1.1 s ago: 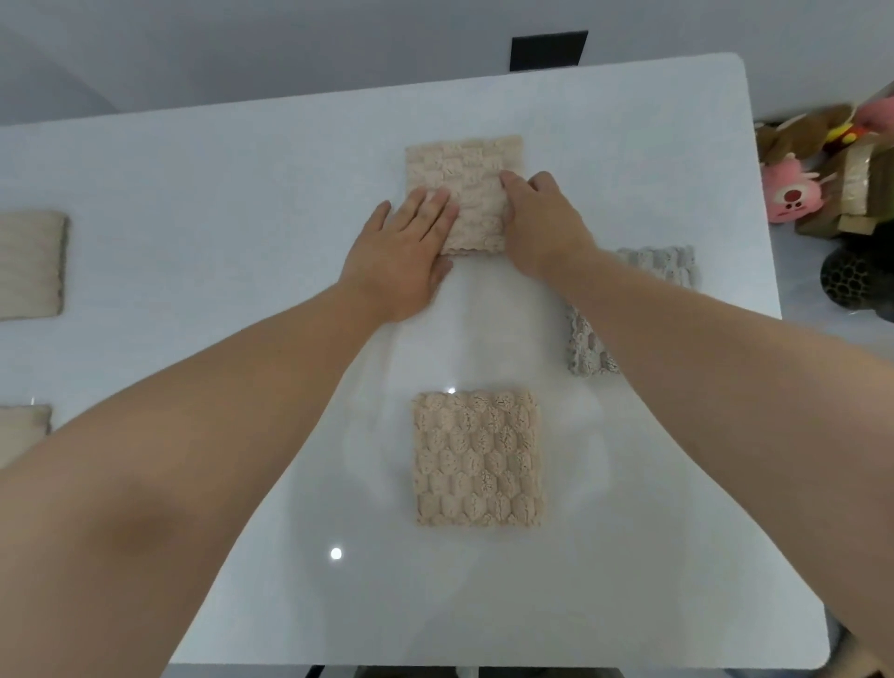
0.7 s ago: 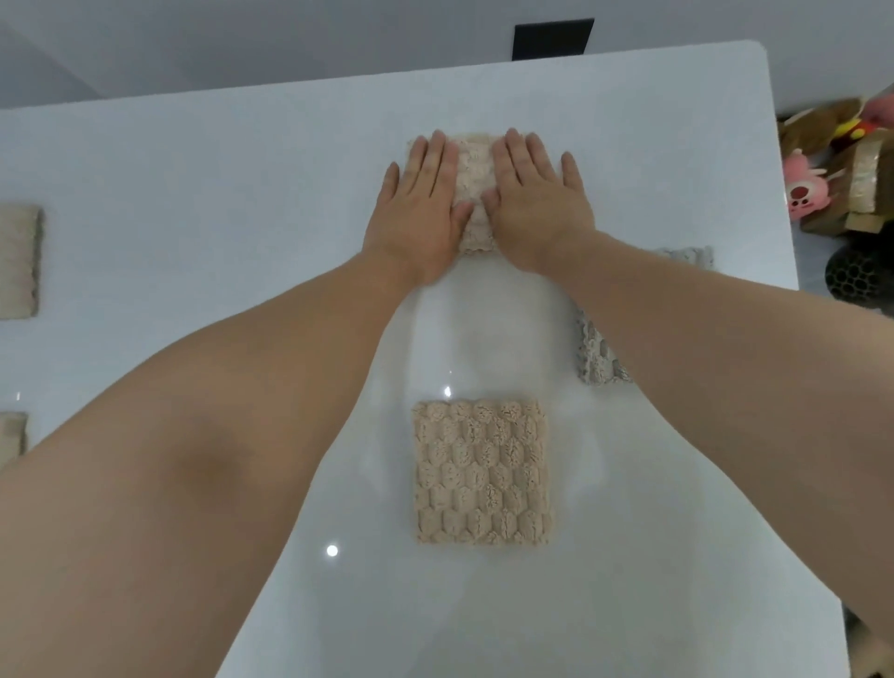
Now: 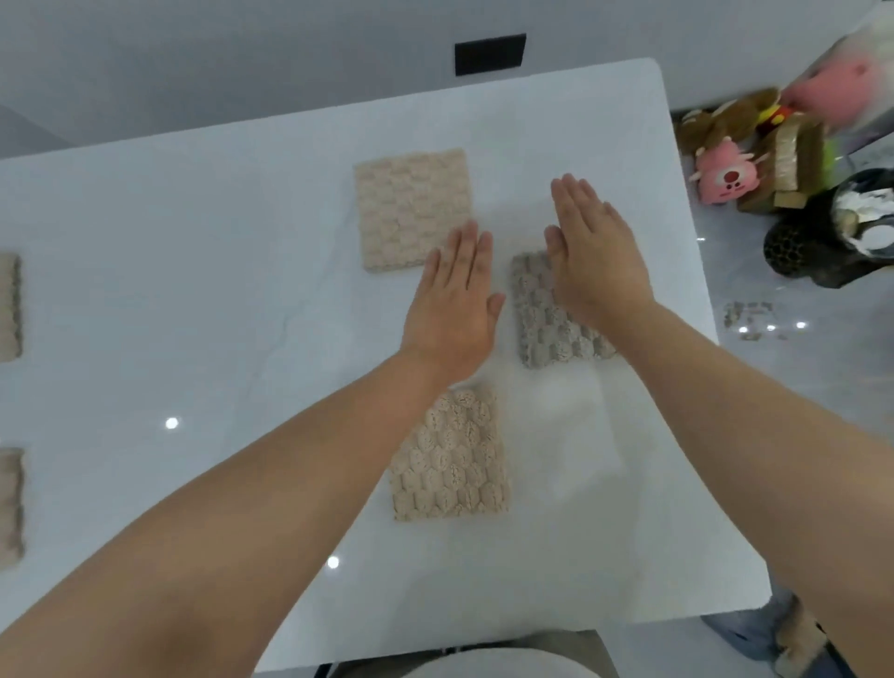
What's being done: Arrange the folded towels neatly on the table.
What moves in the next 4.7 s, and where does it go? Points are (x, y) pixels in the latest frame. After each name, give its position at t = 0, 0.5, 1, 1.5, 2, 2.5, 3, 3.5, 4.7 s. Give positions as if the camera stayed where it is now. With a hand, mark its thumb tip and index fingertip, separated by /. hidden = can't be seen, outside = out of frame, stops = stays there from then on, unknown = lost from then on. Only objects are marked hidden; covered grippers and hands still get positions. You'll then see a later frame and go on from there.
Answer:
folded beige towel: (10, 506) (10, 506) (10, 506) (10, 506) (20, 485) (39, 482) (33, 489) (46, 487) (5, 499)
folded beige towel: (8, 306) (8, 306) (8, 306) (8, 306) (8, 306) (8, 306) (8, 306) (8, 306) (5, 288)
left hand: (495, 287)/(476, 233) (563, 311)/(538, 260) (557, 316)/(528, 261) (323, 448)/(306, 399) outside outside outside outside outside
right hand: (556, 226)/(565, 182) (589, 287)/(596, 247) (591, 288)/(599, 244) (389, 420)/(387, 369) (57, 510)/(71, 468) outside outside outside/(21, 450) (6, 295)/(7, 244)

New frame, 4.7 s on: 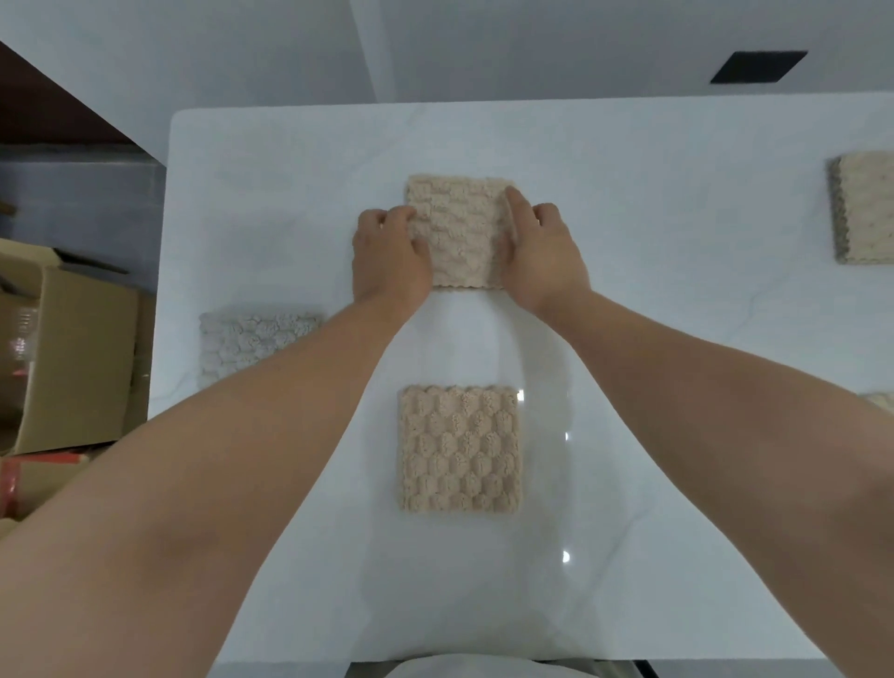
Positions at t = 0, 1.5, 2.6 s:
left hand: (414, 233)/(410, 206) (304, 305)/(309, 273) (257, 399)/(240, 321)
right hand: (510, 239)/(515, 187) (413, 328)/(417, 271) (273, 408)/(293, 327)

